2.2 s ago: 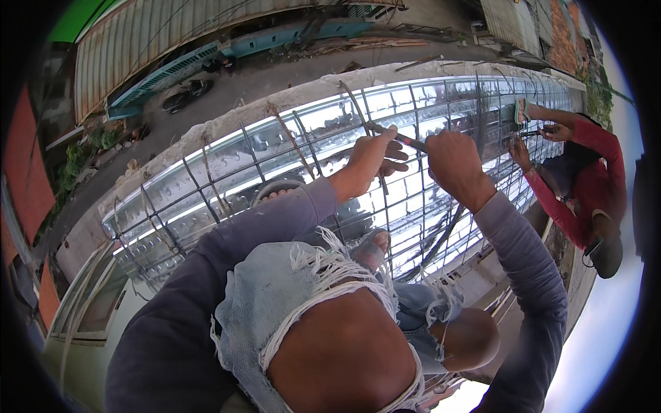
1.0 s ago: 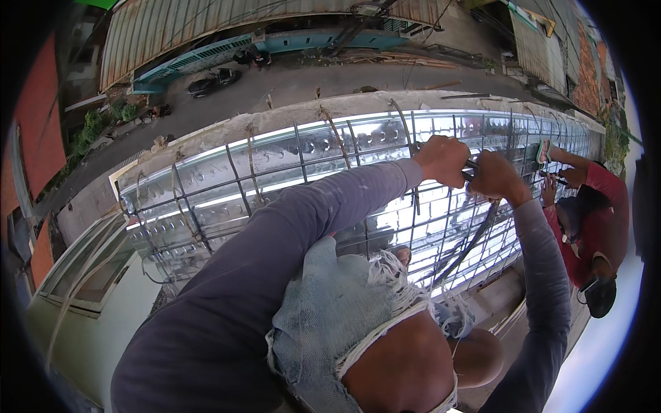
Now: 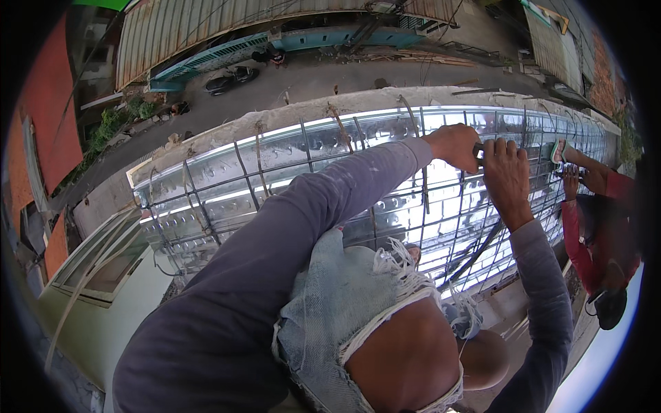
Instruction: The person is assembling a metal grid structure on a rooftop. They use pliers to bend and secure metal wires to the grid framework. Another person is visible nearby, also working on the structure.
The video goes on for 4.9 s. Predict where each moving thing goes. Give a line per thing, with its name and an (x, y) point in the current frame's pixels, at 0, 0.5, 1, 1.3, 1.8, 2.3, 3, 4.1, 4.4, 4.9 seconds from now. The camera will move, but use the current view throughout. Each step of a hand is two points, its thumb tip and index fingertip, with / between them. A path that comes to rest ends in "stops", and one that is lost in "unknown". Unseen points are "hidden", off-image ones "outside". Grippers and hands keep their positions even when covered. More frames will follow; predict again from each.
pliers with black and red handles: (478, 152) (470, 171) (454, 194) (452, 205) (450, 235) (450, 231) (509, 195) (471, 254) (468, 282) (462, 248)
thin tie wire: hidden hidden hidden hidden hidden hidden (450, 234) (451, 187) (432, 191) (454, 167)
left hand: (467, 172)/(463, 162) (455, 182)/(457, 172) (455, 178)/(452, 183) (456, 190)/(452, 193) (457, 219)/(450, 219) (456, 214)/(453, 222) (458, 226)/(455, 236) (442, 142)/(448, 146) (437, 127)/(446, 131) (416, 112)/(426, 115)
right hand: (486, 166)/(493, 167) (486, 188)/(486, 176) (453, 218)/(457, 226) (453, 216)/(456, 225) (453, 237)/(442, 240) (458, 225)/(449, 228) (525, 195)/(511, 207) (470, 209)/(455, 211) (451, 236)/(439, 244) (472, 208)/(467, 219)

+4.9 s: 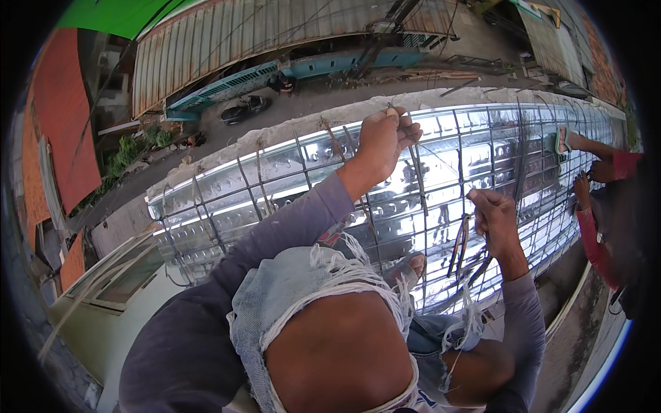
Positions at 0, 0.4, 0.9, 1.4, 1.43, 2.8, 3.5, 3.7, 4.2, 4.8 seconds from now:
pliers with black and red handles: (461, 244) (462, 244) (464, 235) (466, 243) (465, 237) (463, 247) (476, 241) (483, 222) (417, 161) (430, 149)
thin tie wire: (442, 162) (444, 170) (405, 184) (405, 178) (396, 182) (399, 176) (333, 171) (376, 173) hidden hidden
left hand: (398, 114)/(408, 116) (388, 119)/(395, 117) (392, 120)/(399, 125) (374, 119)/(384, 122) (376, 119)/(386, 122) (398, 159)/(396, 167) (338, 171)/(321, 186) (378, 175)/(363, 182) (421, 149)/(425, 160) (431, 136)/(439, 145)
right hand: (466, 201)/(463, 214) (475, 206)/(467, 220) (421, 257)/(414, 261) (453, 234)/(443, 237) (439, 246)/(432, 247) (466, 225)/(467, 238) (472, 255)/(473, 256) (475, 242)/(475, 244) (431, 199)/(440, 183) (464, 166)/(465, 174)

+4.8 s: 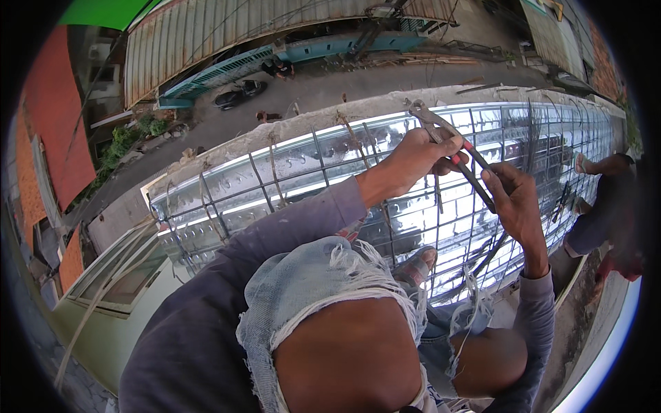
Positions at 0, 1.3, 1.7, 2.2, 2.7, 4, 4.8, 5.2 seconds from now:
pliers with black and red handles: (454, 153) (454, 192) (410, 206) (423, 209) (423, 207) (453, 150) (459, 209) (450, 209)
left hand: (457, 141)/(463, 149) (371, 405)/(384, 373) outside/(407, 411) (461, 405)/outside outside (436, 167)/(428, 154) (501, 133)/(486, 150) (476, 156)/(464, 172)
right hand: (486, 173)/(485, 179) (472, 206)/(475, 214) (432, 213)/(433, 207) (445, 211)/(444, 207) (447, 208)/(446, 205) (460, 180)/(452, 187) (468, 239)/(463, 236) (467, 246)/(463, 242)

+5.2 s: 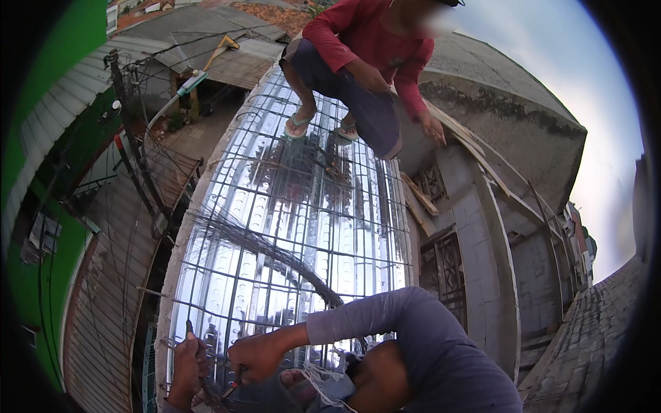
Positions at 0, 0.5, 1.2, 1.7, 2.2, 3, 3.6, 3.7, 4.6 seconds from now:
pliers with black and red handles: (211, 384) (221, 357) (164, 323) (137, 264) (132, 273) (136, 279) (139, 271) (140, 266) (144, 293)
left hand: (189, 334)/(200, 348) (207, 326)/(228, 336) (122, 306)/(142, 311) (100, 262)/(110, 263) (105, 255)/(116, 255) (108, 278)/(120, 286) (88, 236)/(99, 237) (91, 234)/(99, 235) (112, 251)/(107, 248)
right hand: (250, 381)/(252, 377) (214, 337)/(224, 339) (152, 258)/(158, 270) (119, 217)/(122, 225) (94, 248)/(102, 252) (91, 263)/(95, 263) (85, 260)/(89, 265) (88, 259)/(92, 263) (97, 280)/(99, 281)

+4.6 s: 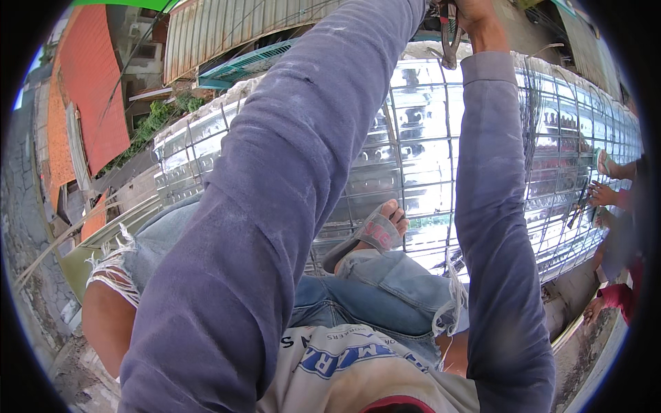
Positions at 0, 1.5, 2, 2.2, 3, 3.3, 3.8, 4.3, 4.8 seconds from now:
pliers with black and red handles: (449, 26) hidden (470, 56) (476, 52) (491, 55) (497, 99) (476, 140) (495, 148) (498, 177)
left hand: outside (507, 57)/(484, 66) (447, 41)/(452, 56) (476, 60)/(467, 53) (499, 32)/(490, 50) (524, 75)/(505, 81) (494, 151)/(477, 164) (502, 166)/(493, 168) (507, 147)/(499, 151)
right hand: outside (444, 64)/(455, 45) (493, 14)/(476, 30) (505, 3)/(488, 26) outside (525, 108)/(530, 89) (481, 166)/(487, 176) (483, 179)/(492, 181) (493, 206)/(492, 210)

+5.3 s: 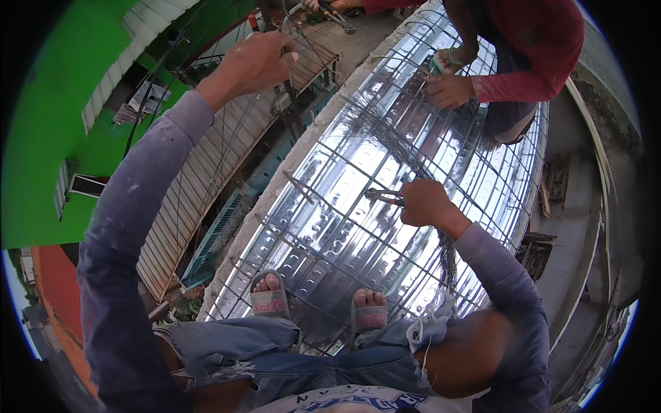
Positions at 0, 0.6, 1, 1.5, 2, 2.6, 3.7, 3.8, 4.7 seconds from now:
pliers with black and red handles: (393, 197) (391, 197) (382, 188) (321, 96) (313, 104) (340, 179) (388, 232) stops
left hand: (292, 57)/(288, 51) (253, 239)/(252, 239) (260, 187)/(257, 185) (277, 211)/(267, 199) (275, 212)/(266, 202) (269, 193)/(265, 196) (250, 210)/(246, 210) (247, 212)/(244, 212) (244, 209)/(242, 210)
right hand: (410, 210)/(411, 203) (411, 208)/(412, 202) (406, 192)/(396, 183) (335, 90)/(332, 84) (330, 96)/(327, 89) (349, 196)/(355, 187) (410, 245)/(409, 239) (406, 243)/(406, 237) (398, 242)/(405, 237)

